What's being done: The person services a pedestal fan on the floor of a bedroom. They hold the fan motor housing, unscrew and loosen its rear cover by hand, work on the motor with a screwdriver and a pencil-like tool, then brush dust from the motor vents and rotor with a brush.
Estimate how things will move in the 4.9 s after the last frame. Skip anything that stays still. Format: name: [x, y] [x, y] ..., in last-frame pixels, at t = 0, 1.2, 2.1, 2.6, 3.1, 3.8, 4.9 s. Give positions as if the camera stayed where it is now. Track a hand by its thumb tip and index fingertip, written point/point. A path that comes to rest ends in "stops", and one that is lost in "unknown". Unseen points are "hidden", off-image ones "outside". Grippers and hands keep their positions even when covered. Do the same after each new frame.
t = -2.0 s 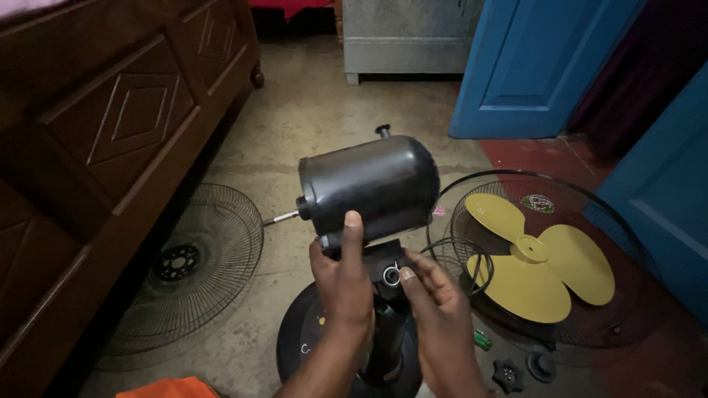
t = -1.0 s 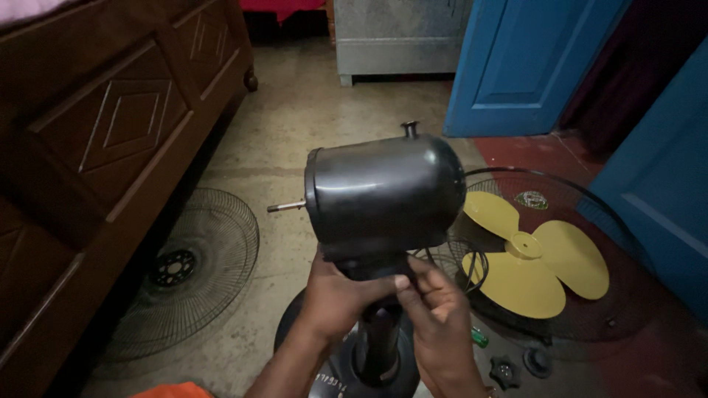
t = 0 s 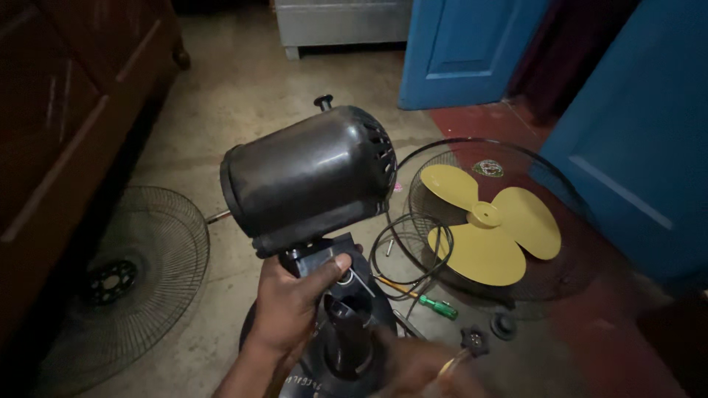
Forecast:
black fan motor housing: [310, 177] [286, 161] [284, 166] [289, 165] [290, 166] [291, 167] [281, 170]
silver torsion spring: [346, 275] [324, 247] [319, 245] [320, 244] [320, 245] [320, 244] [302, 245]
left hand: [345, 260]/[339, 235] [321, 233]/[319, 217] [314, 231]/[312, 216] [315, 231]/[311, 215] [317, 231]/[313, 217] [316, 230]/[313, 216] [295, 225]/[305, 220]
right hand: [370, 390]/[361, 332] [490, 313]/[487, 310] [478, 315]/[480, 310] [483, 355]/[471, 312] [487, 346]/[483, 319] [471, 342]/[465, 322] [388, 236]/[386, 229]

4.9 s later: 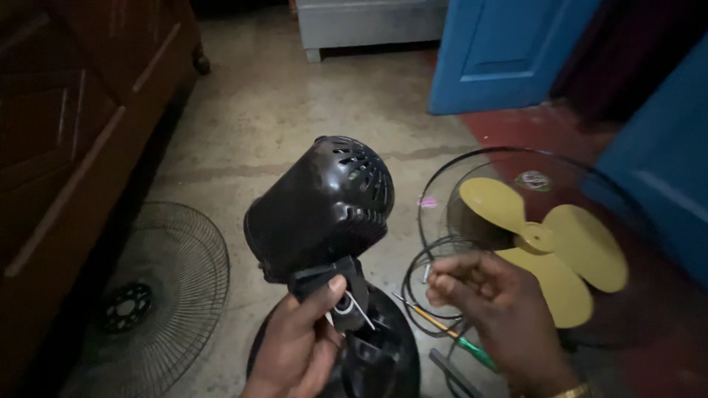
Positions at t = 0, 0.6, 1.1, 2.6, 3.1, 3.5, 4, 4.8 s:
black fan motor housing: [319, 208] [295, 232] [300, 243] [305, 230] [315, 246] [279, 251] [252, 205] [332, 197]
black fan stand with round base: [365, 359] [365, 359] [365, 359] [347, 328] [368, 333] [370, 329] [364, 335] [353, 374]
silver torsion spring: [345, 303] [331, 346] hidden [339, 330] [338, 323] [338, 318] [338, 312] [359, 306]
left hand: [338, 279]/[347, 269] [325, 315]/[320, 294] [321, 321]/[317, 301] [326, 300]/[328, 282] [344, 323]/[349, 316] [337, 320]/[340, 317] [318, 301]/[328, 293] [359, 292]/[351, 242]
right hand: [447, 287]/[443, 276] [422, 328]/[408, 318] [423, 316]/[408, 301] [389, 347]/[382, 334] [473, 344]/[467, 323] [412, 369]/[406, 352] [398, 359]/[397, 325] [365, 369]/[378, 295]

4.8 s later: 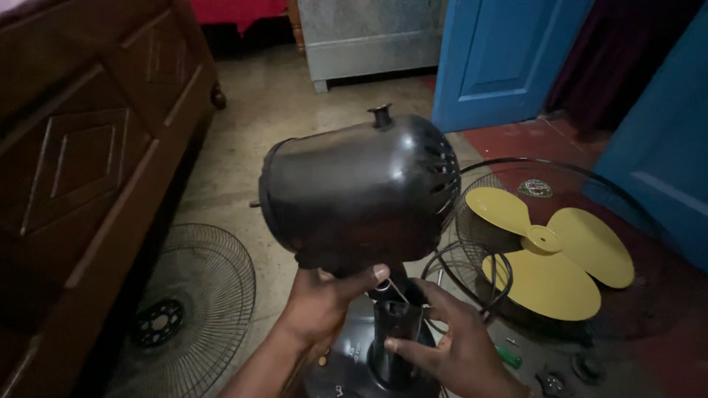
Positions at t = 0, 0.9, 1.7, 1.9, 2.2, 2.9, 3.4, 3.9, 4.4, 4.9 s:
black fan motor housing: [356, 193] [376, 211] hidden hidden hidden hidden [377, 294] [394, 300] [366, 278] [391, 294]
black fan stand with round base: [382, 348] [380, 360] [435, 326] [436, 322] [430, 316] [446, 324] [461, 376] outside outside outside
left hand: [384, 270]/[374, 232] [376, 291]/[386, 263] unknown
right hand: [391, 347]/[398, 285] [378, 342]/[404, 280] [397, 340]/[415, 294] [421, 313]/[421, 288] [428, 314]/[416, 297] [419, 326]/[424, 288] [416, 376]/[433, 321] [428, 356]/[448, 302] [427, 358]/[437, 322] [425, 359]/[426, 330]

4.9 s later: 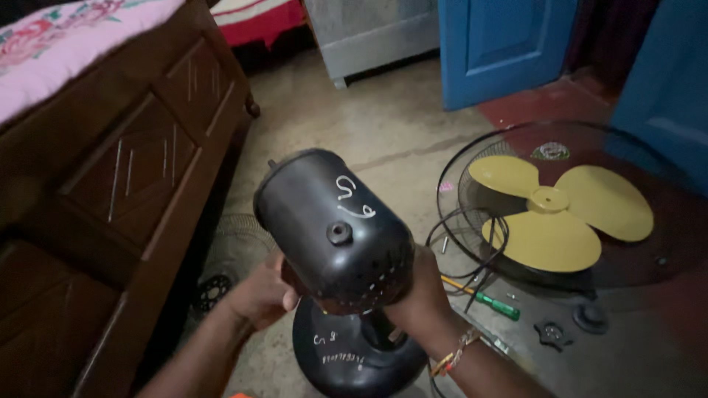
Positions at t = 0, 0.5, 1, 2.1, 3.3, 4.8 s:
black fan motor housing: [334, 230] [338, 226] [341, 228] [350, 202] [336, 151] [321, 157]
black fan stand with round base: [360, 343] [363, 342] [357, 344] [333, 316] [331, 296] [361, 285]
left hand: [295, 304]/[323, 239] [290, 258]/[340, 238] [293, 268]/[334, 235] [319, 244]/[314, 209] [337, 213]/[338, 192] [346, 212]/[341, 192]
right hand: [363, 277]/[364, 256] [368, 274]/[369, 266] [364, 275]/[371, 262] [329, 272]/[340, 243] [324, 256]/[339, 222] [438, 228]/[432, 223]

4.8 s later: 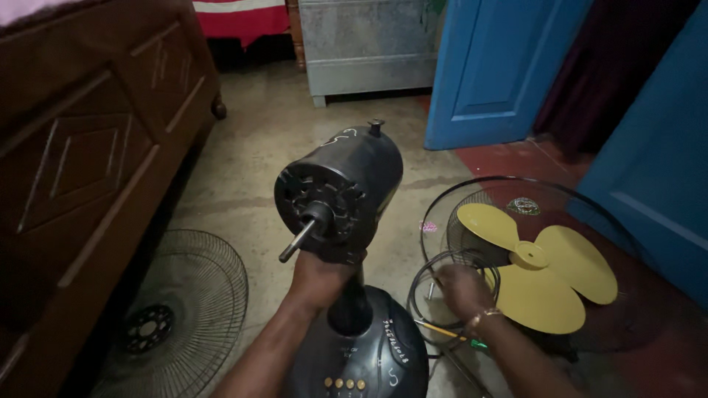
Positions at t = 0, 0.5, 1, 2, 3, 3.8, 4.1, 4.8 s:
black fan motor housing: [341, 188] [339, 188] [340, 192] [342, 189] [353, 199] [353, 200] [354, 205] [350, 206]
long silver bolt: [430, 290] [426, 281] hidden hidden [405, 272] hidden hidden hidden
left hand: [364, 256]/[357, 231] [365, 255]/[359, 230] [365, 254]/[358, 232] [362, 253]/[358, 236] [373, 260]/[357, 225] [372, 282]/[372, 248] [370, 286]/[362, 251] [370, 290]/[366, 252]
right hand: [442, 278]/[433, 271] [427, 296]/[427, 294] [470, 326]/[466, 302] [462, 330]/[459, 316] [396, 280]/[393, 275] [383, 255]/[376, 240] [360, 262]/[356, 252] [389, 271]/[374, 263]

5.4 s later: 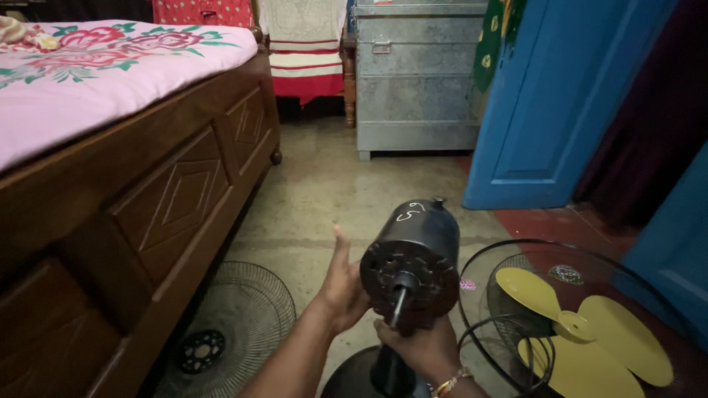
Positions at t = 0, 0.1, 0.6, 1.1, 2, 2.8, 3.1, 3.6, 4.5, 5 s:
black fan motor housing: [412, 259] [411, 260] [407, 259] [415, 259] [413, 261] [414, 260] [412, 260] [414, 261] [408, 251] [397, 226]
left hand: [334, 232]/[404, 256] [356, 217]/[419, 245] [369, 199]/[421, 212] [352, 214]/[402, 212] [343, 234]/[390, 222] [356, 226]/[404, 228] [356, 234]/[404, 242] [362, 289]/[403, 275] [428, 326]/[420, 295] [406, 261]/[419, 281]
right hand: [375, 326]/[385, 303] [376, 327]/[382, 308] [376, 326]/[382, 300] [379, 325]/[383, 316] [388, 333]/[388, 308] [377, 325]/[381, 306] [375, 325]/[381, 306] [376, 346]/[384, 324] [379, 345]/[388, 329] [377, 334]/[390, 316]

